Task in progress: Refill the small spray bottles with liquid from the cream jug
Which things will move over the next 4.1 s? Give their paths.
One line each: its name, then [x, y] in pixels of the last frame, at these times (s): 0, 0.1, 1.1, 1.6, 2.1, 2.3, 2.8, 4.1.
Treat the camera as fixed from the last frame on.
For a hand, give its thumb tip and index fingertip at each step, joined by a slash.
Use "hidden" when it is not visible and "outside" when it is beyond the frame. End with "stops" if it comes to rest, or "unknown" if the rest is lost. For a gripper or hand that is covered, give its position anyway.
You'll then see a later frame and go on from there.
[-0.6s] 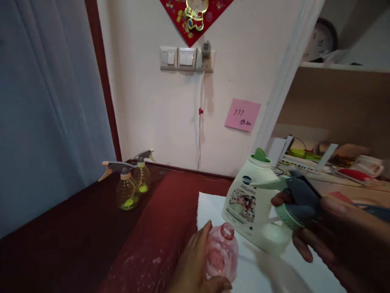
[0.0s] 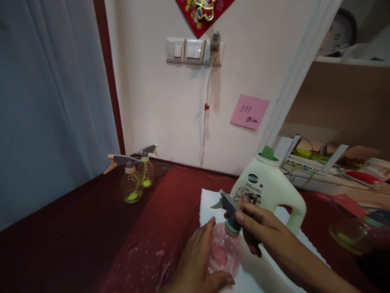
pink bottle: [224, 251] [224, 251] [224, 250] [224, 250] [220, 251] [219, 249] [223, 248] [236, 249]
gray spray head with mint collar: [229, 210] [229, 210] [237, 216] [237, 215] [233, 215] [232, 214] [242, 213] [233, 208]
left hand: [227, 283]/[213, 219] [228, 285]/[212, 220] [233, 288]/[215, 222] [232, 285]/[214, 223] [226, 277]/[211, 223] [219, 270]/[208, 222] [234, 282]/[213, 219] [232, 221]/[220, 215]
right hand: [232, 210]/[235, 227] [231, 209]/[234, 227] [229, 237]/[225, 216] [232, 230]/[232, 237] [230, 227]/[230, 227] [226, 229]/[232, 225] [253, 203]/[245, 190] [248, 203]/[245, 202]

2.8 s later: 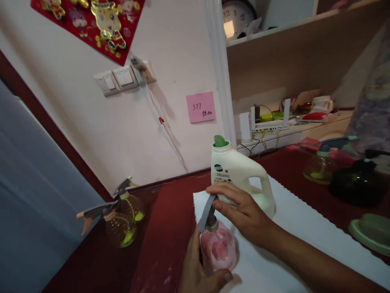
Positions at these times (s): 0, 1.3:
left hand: [232, 276]/[205, 223] [211, 222]/[205, 219]
right hand: [215, 200]/[207, 190] [213, 201]/[209, 202]

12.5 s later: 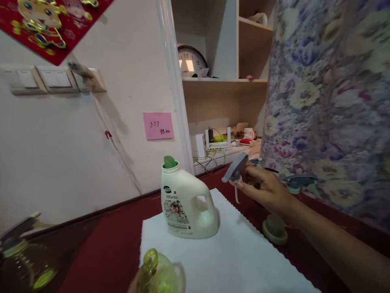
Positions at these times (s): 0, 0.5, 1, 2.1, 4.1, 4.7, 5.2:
yellow ribbed bottle: hidden hidden [156, 288] outside [137, 289] [135, 290] [137, 286]
gray spray head with orange trigger: [236, 169] [224, 199] [225, 206] hidden hidden hidden hidden
right hand: [234, 180]/[236, 186] [227, 203]/[229, 199] [225, 196]/[226, 196] unknown

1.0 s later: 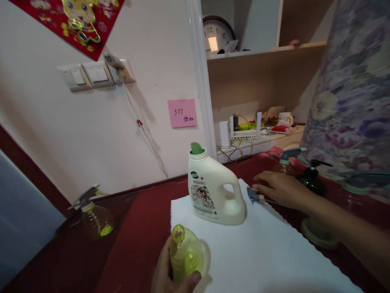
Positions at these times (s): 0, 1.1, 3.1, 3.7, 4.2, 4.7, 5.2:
cream jug with green spout: [213, 189] hidden hidden hidden hidden hidden [243, 198]
yellow ribbed bottle: [186, 255] [186, 265] [173, 253] [172, 253] [173, 250] [174, 248] [176, 246]
left hand: [192, 269]/[174, 236] [173, 252]/[161, 222] [187, 227]/[185, 209] [188, 226]/[185, 210] [187, 226]/[185, 212] [186, 224]/[185, 211] [185, 221]/[184, 212]

